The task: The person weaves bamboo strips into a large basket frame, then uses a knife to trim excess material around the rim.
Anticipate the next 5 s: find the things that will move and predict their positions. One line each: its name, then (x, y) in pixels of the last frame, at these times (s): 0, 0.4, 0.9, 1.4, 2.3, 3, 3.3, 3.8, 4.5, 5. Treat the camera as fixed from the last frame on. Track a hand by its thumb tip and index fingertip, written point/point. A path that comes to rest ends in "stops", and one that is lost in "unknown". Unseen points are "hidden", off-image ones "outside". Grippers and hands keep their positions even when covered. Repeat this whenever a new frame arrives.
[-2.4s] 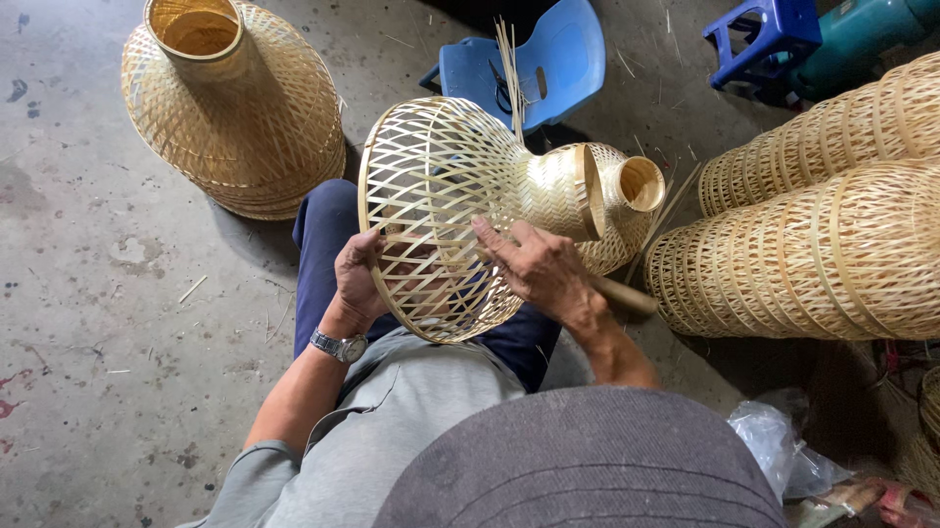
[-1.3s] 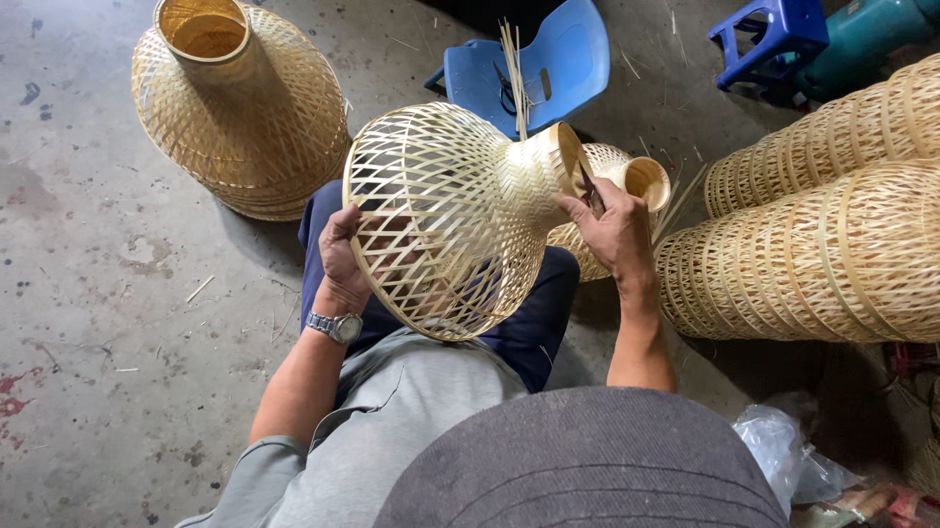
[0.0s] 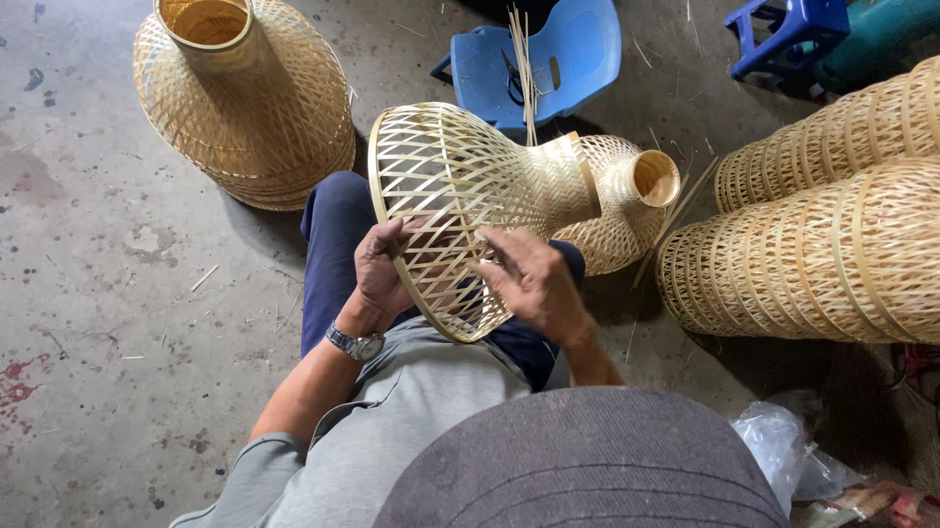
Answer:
woven bamboo lampshade frame: (467, 205) (464, 205) (470, 202) (458, 217) (479, 216) (476, 209) (478, 205) (482, 181) (446, 164) (436, 210)
knife with wooden handle: (507, 267) (492, 273) (536, 280) (596, 199) (616, 197) (585, 284) (596, 297) (590, 307) (541, 306) (536, 298)
left hand: (394, 219)/(442, 216) (397, 225)/(448, 222) (401, 226)/(443, 222) (363, 193)/(415, 193) (416, 232)/(438, 217) (422, 253)/(444, 230) (423, 262)/(444, 237) (391, 261)/(418, 231) (382, 269)/(399, 232) (359, 242)/(394, 222)
right hand: (483, 265)/(484, 232) (462, 282)/(468, 237) (453, 285)/(456, 230) (562, 197)/(608, 165) (576, 200)/(609, 195) (488, 264)/(499, 195) (491, 279)/(504, 201) (505, 293)/(533, 215) (466, 295)/(490, 224) (456, 278)/(469, 204)

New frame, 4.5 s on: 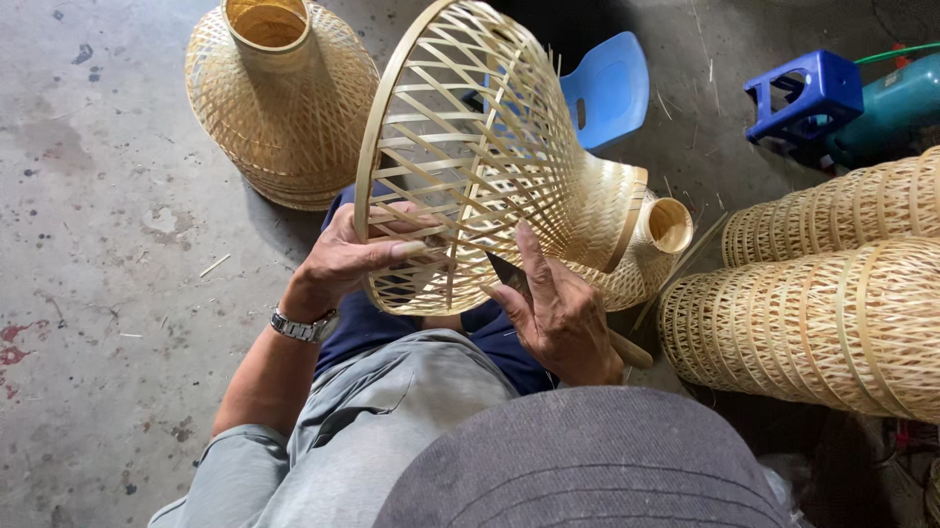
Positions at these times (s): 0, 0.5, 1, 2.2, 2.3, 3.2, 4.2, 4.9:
woven bamboo lampshade frame: (488, 169) (469, 212) stops
knife with wooden handle: (566, 311) (558, 305) (561, 299) (604, 290) (628, 311) (549, 293) (571, 309) (568, 298)
left hand: (415, 259)/(433, 227) (394, 233)/(426, 219) (395, 234)/(426, 220) (395, 235)/(423, 220) (390, 237)/(422, 221) (389, 228)/(419, 210) (390, 226)/(419, 213) (389, 233)/(419, 220)
right hand: (491, 295)/(528, 227) (480, 279)/(506, 208) (475, 277)/(500, 204) (592, 221)/(595, 180) (701, 218)/(741, 181) (468, 265)/(489, 196) (484, 259)/(483, 216) (526, 266)/(546, 210)

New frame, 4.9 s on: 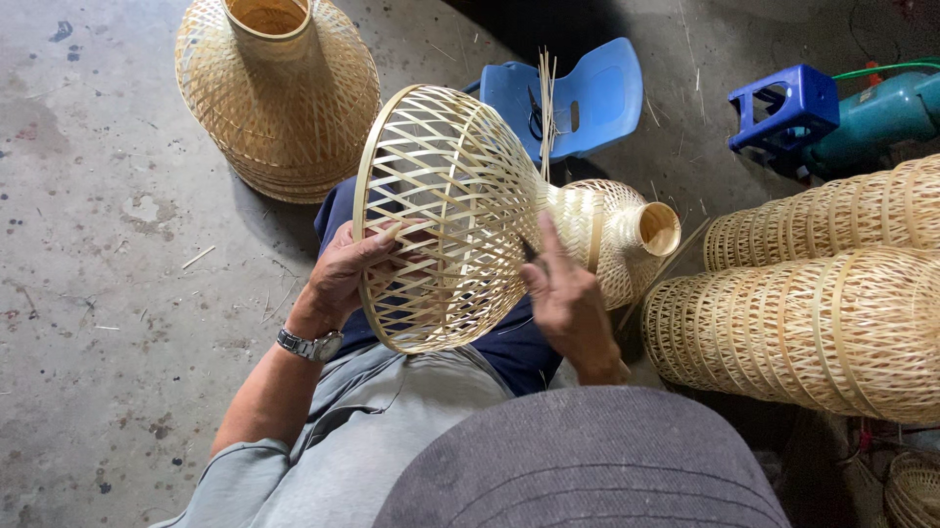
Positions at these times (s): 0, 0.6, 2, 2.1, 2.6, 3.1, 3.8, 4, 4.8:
woven bamboo lampshade frame: (464, 217) (462, 214) (481, 212) (482, 211) (494, 216) (496, 220) (485, 206) (484, 206) (477, 208)
knife with wooden handle: (566, 301) (595, 311) (613, 221) (615, 220) (625, 236) (627, 211) (518, 257) (515, 258) (501, 262)
left hand: (389, 232)/(418, 220) (389, 233)/(419, 218) (380, 206)/(401, 197) (381, 201)/(402, 192) (391, 194)/(406, 176) (403, 210)/(446, 193) (422, 230)/(456, 213) (421, 231)/(452, 212) (412, 234)/(450, 210)
right hand: (524, 268)/(545, 213) (489, 266)/(480, 224) (581, 216)/(580, 215) (583, 212)/(583, 215) (593, 228)/(600, 223) (602, 209)/(598, 210) (488, 252)/(484, 236) (483, 257)/(482, 235) (471, 267)/(471, 236)

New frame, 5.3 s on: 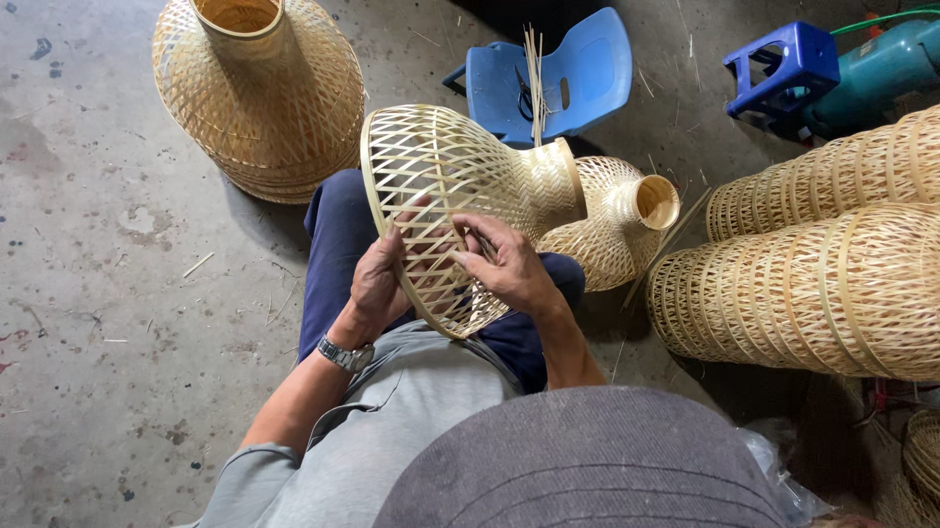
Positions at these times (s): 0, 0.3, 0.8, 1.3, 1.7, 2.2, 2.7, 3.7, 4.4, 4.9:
knife with wooden handle: (483, 246) (562, 208) (583, 188) (577, 182) (589, 168) (583, 177) (491, 259) (583, 197) (555, 220) (492, 263)
left hand: (393, 227)/(430, 200) (378, 208)/(419, 188) (364, 196)/(412, 179) (357, 187)/(413, 173) (379, 200)/(436, 188) (400, 204)/(450, 201) (383, 203)/(437, 202) (356, 187)/(411, 182) (397, 208)/(445, 203) (390, 207)/(441, 211)
right hand: (458, 258)/(454, 221) (529, 201)/(540, 175) (548, 182)/(568, 172) (542, 177)/(563, 175) (561, 165)/(581, 180) (555, 173)/(583, 165) (461, 258)/(467, 236) (551, 189)/(584, 166) (528, 214)/(539, 200) (463, 268)/(468, 239)

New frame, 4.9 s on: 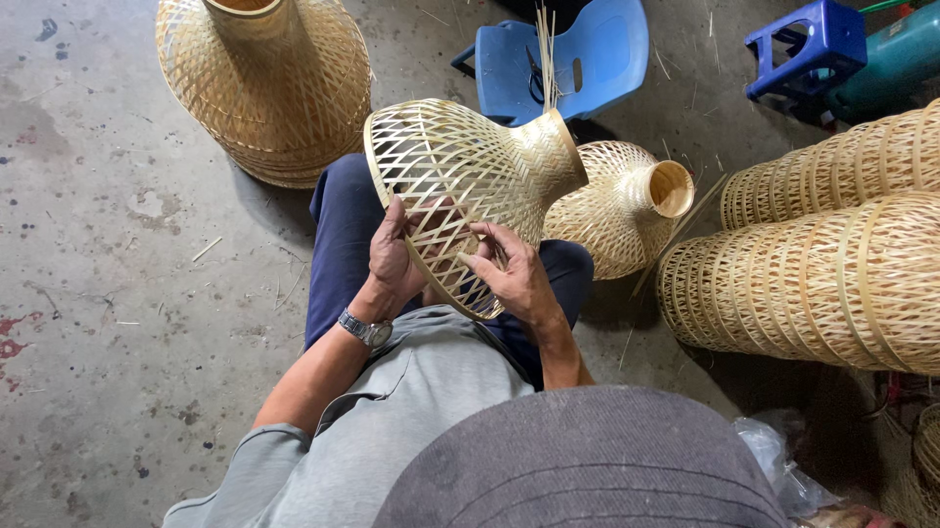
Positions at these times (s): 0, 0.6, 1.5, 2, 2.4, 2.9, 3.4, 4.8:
woven bamboo lampshade frame: (467, 194) (463, 191) (491, 202) stops
knife with wooden handle: (496, 255) (525, 289) (624, 188) (631, 200) (634, 204) (633, 206) (630, 205) (638, 213)
left hand: (392, 197)/(445, 202) (392, 196)/(441, 199) (421, 242)/(436, 223) (417, 241)/(421, 215) (421, 254)/(422, 210) (416, 249)/(419, 220) (417, 236)/(421, 223) (419, 221)/(427, 209)
right hand: (466, 260)/(472, 230) (447, 270)/(462, 213) (592, 183)/(602, 185) (598, 191)/(607, 192) (600, 193)/(611, 194) (599, 194)/(611, 194) (596, 194)/(605, 193) (603, 200)/(613, 197)

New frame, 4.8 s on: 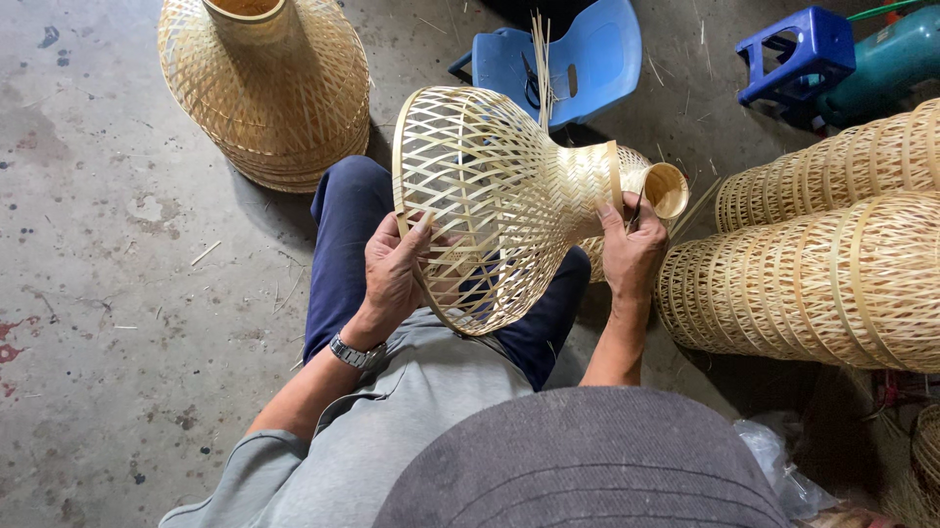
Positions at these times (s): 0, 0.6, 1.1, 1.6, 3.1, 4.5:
knife with wooden handle: (636, 214) (632, 215) (639, 216) (647, 171) (609, 256) (604, 168)
left hand: (419, 221)/(427, 210) (425, 239)/(425, 221) (419, 238)/(426, 219) (406, 179)/(423, 153) (420, 204)/(458, 187) (410, 214)/(449, 202)
right hand: (602, 201)/(612, 199) (596, 200)/(610, 198) (606, 197)/(617, 199) (611, 167)/(621, 156) (531, 221)/(534, 186) (577, 165)/(587, 174)

